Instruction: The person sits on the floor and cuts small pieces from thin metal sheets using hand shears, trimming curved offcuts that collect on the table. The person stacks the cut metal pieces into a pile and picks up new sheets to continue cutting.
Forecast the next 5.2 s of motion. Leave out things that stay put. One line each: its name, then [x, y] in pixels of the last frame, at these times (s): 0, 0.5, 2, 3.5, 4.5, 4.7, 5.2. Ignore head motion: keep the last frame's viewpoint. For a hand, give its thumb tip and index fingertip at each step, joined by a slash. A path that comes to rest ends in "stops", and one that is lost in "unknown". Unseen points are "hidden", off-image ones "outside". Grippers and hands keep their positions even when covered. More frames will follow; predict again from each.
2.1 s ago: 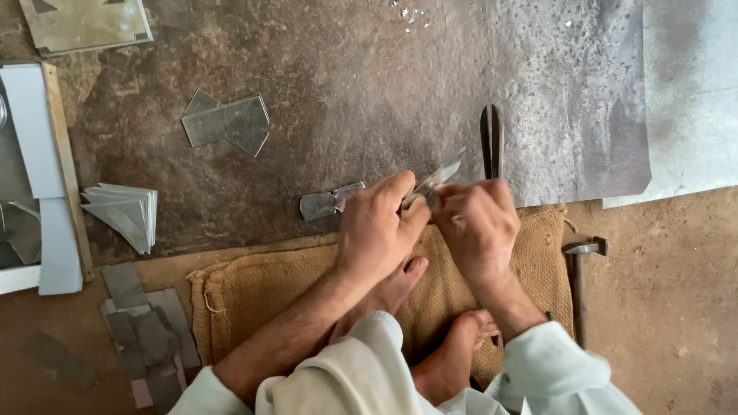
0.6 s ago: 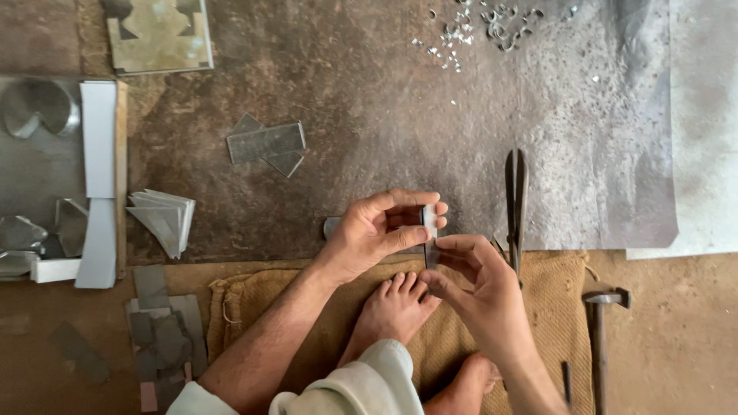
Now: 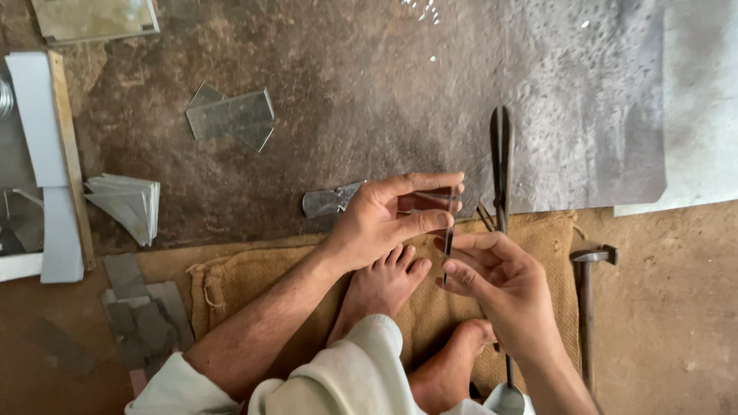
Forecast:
long dark metal hand shears: [502, 207] [502, 207] [515, 206] [523, 219] [526, 227] [528, 225] [529, 216]
thin rectangular metal strip: [449, 236] [440, 246] [514, 159] [520, 162] [519, 154] [527, 165] [536, 164]
left hand: [441, 222]/[454, 180] [431, 229]/[443, 192] [494, 165]/[501, 153] [497, 181]/[498, 162] [501, 148]/[474, 126] [509, 160]/[480, 131] [516, 158]/[509, 131]
right hand: [456, 266]/[456, 244] [448, 273]/[446, 250] [508, 295]/[505, 282] [521, 303]/[497, 301] [523, 315]/[502, 308] [523, 308]/[504, 302] [514, 297]/[511, 317]

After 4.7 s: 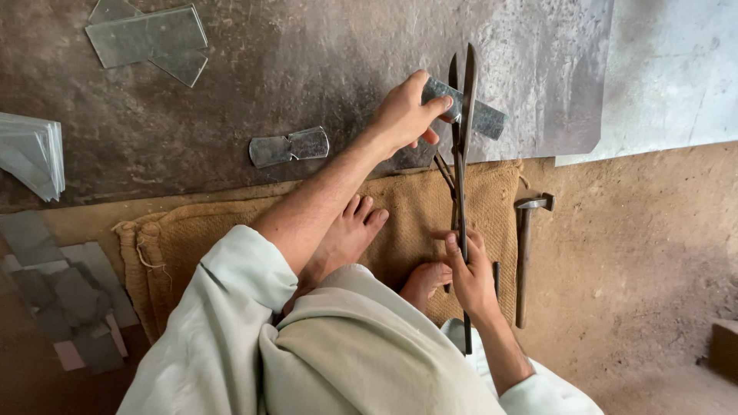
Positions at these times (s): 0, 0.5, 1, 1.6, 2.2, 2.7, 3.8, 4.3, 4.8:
thin rectangular metal strip: [464, 108] [472, 107] [471, 118] [420, 32] [399, 114] [424, 138] [428, 130] [437, 130] [436, 129]
left hand: [447, 103]/[423, 72] [454, 101]/[449, 73] [461, 109]/[446, 75] [398, 40]/[390, 47] [384, 108]/[367, 81] [404, 141]/[422, 111] [421, 147]/[433, 116] [422, 140]/[440, 120] [421, 127]/[446, 112]
right hand: [452, 238]/[438, 234] [446, 230]/[444, 248] [459, 233]/[443, 238] [465, 208]/[479, 190] [427, 140]/[438, 101] [446, 193]/[510, 144] [452, 276]/[455, 284] [456, 278]/[456, 278] [460, 279]/[462, 282]

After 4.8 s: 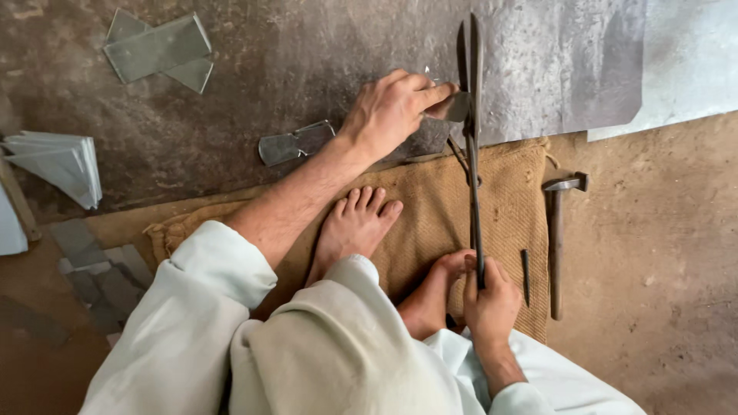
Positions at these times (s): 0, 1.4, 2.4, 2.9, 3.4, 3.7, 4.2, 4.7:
long dark metal hand shears: [472, 136] [471, 124] [466, 142] [462, 149] [469, 145] [467, 151] stops
thin rectangular metal strip: [438, 107] [419, 210] [431, 109] [433, 112] [443, 109] [440, 117] [444, 124] [431, 110]
left hand: [423, 107]/[447, 88] [413, 210]/[440, 200] [429, 133]/[436, 84] [429, 137]/[440, 91] [435, 105]/[446, 102] [427, 113]/[449, 94] [422, 117]/[452, 102] [412, 117]/[436, 87]
right hand: [471, 261]/[474, 264] [425, 247]/[421, 227] [463, 279]/[464, 291] [457, 270]/[459, 272] [468, 269]/[470, 274] [466, 272]/[466, 275] [465, 278]/[466, 277] [464, 266]/[472, 260]

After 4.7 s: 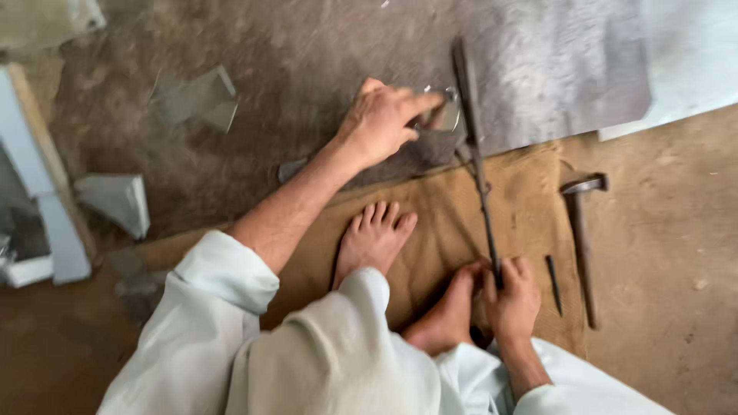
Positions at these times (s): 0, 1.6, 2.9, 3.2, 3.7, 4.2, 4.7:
long dark metal hand shears: [476, 152] [477, 142] [455, 133] stops
thin rectangular metal strip: [431, 115] [323, 159] stops
thin rectangular metal strip: [193, 96] [193, 96] [214, 95] [345, 149] [383, 179] [389, 178] [410, 173]
left hand: [417, 125]/[435, 95] outside [233, 99]/[210, 72] [346, 138]/[330, 114] [377, 169]/[384, 125] [377, 173]/[387, 129] [392, 174]/[409, 135]
right hand: [482, 265]/[491, 259] [483, 231]/[494, 216] [497, 170]/[438, 158] [364, 193]/[387, 149] [386, 208]/[382, 174] [383, 219]/[385, 172] [418, 186]/[416, 160]

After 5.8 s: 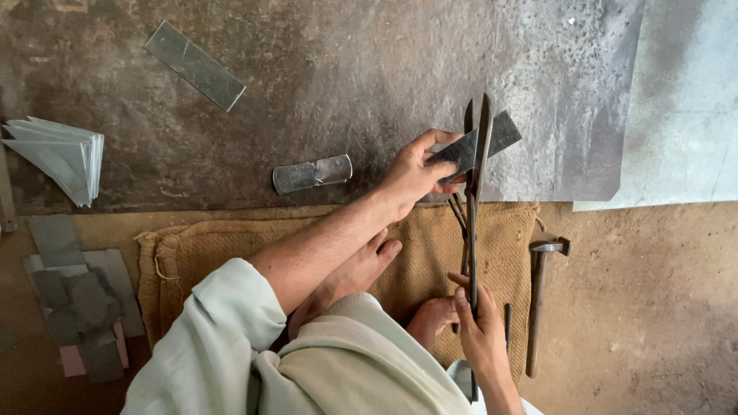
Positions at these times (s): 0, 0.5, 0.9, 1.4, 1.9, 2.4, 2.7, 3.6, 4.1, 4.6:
thin rectangular metal strip: [474, 145] [483, 149] [480, 151] [479, 123] [478, 157] [485, 159] [484, 168] [457, 112] [407, 138] [375, 105]
left hand: [452, 167]/[460, 138] [457, 173]/[463, 145] [455, 173]/[453, 158] [454, 123]/[440, 107] [456, 145]/[440, 115] [456, 149]/[449, 115] [459, 158]/[451, 121] [433, 119]/[429, 107] [395, 165]/[377, 175] [362, 128]/[349, 139]
right hand: [460, 291]/[454, 278] [456, 283]/[454, 288] [459, 278]/[456, 284] [463, 293]/[449, 286] [458, 291]/[447, 285] [454, 289]/[451, 284] [465, 292]/[448, 288] [472, 279]/[474, 263] [420, 164]/[453, 168] [422, 98]/[443, 100]

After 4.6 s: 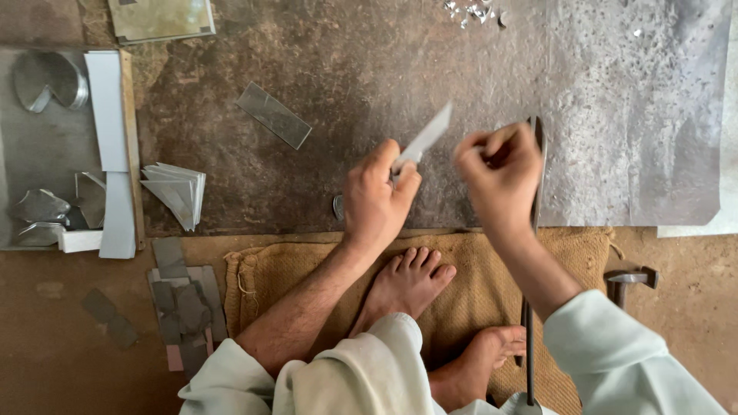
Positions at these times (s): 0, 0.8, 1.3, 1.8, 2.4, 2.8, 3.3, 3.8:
thin rectangular metal strip: [422, 141] [447, 234] [449, 222] [486, 242] [534, 159] [534, 170] [538, 177] [546, 173]
left hand: [410, 162]/[398, 173] [438, 232]/[447, 177] [442, 220]/[454, 179] [462, 237]/[483, 216] [511, 166]/[519, 148] [515, 187]/[518, 166] [517, 193]/[520, 173] [522, 193]/[525, 170]
right hand: [468, 132]/[489, 132] [442, 257]/[438, 216] [452, 271]/[460, 235] [497, 267]/[502, 248] [519, 333]/[529, 318] [526, 324]/[523, 308] [524, 321]/[521, 310] [525, 313]/[521, 331]

